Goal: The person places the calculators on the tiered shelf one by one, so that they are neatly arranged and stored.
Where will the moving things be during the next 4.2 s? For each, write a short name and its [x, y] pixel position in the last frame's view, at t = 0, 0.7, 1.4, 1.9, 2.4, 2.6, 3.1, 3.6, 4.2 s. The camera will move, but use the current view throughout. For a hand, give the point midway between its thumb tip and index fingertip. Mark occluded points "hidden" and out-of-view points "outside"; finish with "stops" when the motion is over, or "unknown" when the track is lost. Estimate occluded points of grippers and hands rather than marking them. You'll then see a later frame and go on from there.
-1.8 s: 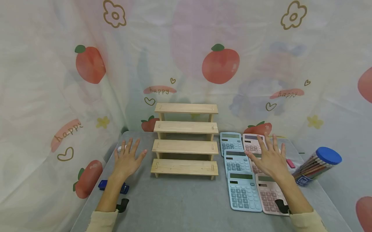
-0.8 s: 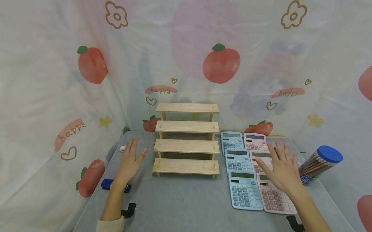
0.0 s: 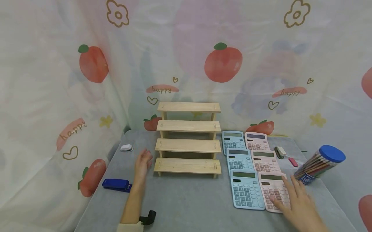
pink calculator: [277, 192] [275, 191] [277, 189] [272, 175] [253, 154] [242, 144] [210, 122] [185, 105] [175, 102]
left hand: [146, 152] [153, 161] stops
right hand: [279, 187] [273, 200] [278, 196] [274, 181] [255, 159] [243, 148] [210, 125] [183, 108] [170, 104]

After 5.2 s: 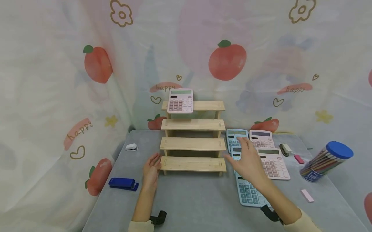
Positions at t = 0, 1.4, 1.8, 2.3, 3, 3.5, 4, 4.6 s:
blue calculator: [251, 191] [250, 186] [251, 166] [239, 131] [208, 100] stops
right hand: [233, 147] [249, 189] [253, 170] [239, 131] [206, 100] [201, 98] [203, 99] [212, 102]

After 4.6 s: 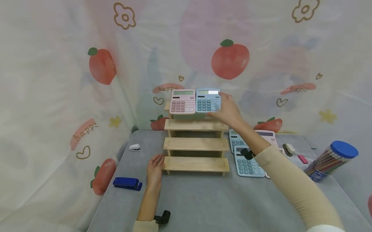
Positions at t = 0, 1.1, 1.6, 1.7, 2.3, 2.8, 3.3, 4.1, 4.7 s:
pink calculator: hidden [274, 163] [273, 163] [273, 163] [275, 157] [247, 145] [218, 136] [191, 130] [182, 125]
right hand: [215, 103] [274, 167] [273, 166] [273, 166] [275, 159] [248, 148] [219, 138] [189, 133] [176, 127]

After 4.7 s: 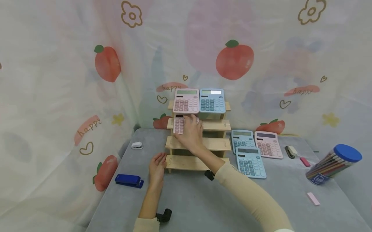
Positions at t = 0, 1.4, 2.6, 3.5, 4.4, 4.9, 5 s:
blue calculator: [251, 162] [250, 162] [250, 149] [223, 133] [212, 124] stops
right hand: [179, 126] [246, 154] [248, 153] [220, 136] [208, 123] [218, 125] [225, 126]

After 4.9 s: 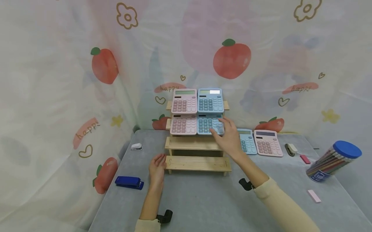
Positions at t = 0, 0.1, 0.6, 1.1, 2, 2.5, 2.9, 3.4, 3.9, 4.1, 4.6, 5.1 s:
pink calculator: [268, 142] [268, 142] [268, 142] [267, 143] [269, 141] [260, 142] [248, 148] [229, 151] [209, 150] [202, 149] [191, 146] [182, 144]
right hand: [217, 124] [223, 126] [253, 136] [268, 147] [271, 144] [263, 147] [251, 152] [231, 156] [208, 156] [200, 155] [186, 151] [180, 150]

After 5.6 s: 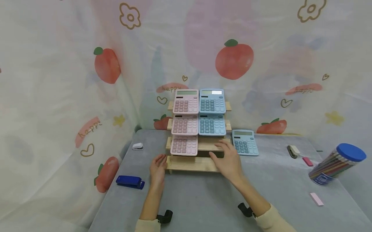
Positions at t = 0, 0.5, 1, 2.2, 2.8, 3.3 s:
blue calculator: [245, 142] [245, 142] [246, 143] [249, 149] [227, 156] [215, 153]
right hand: [214, 150] [244, 145] [242, 147] [248, 152] [228, 159] [214, 157]

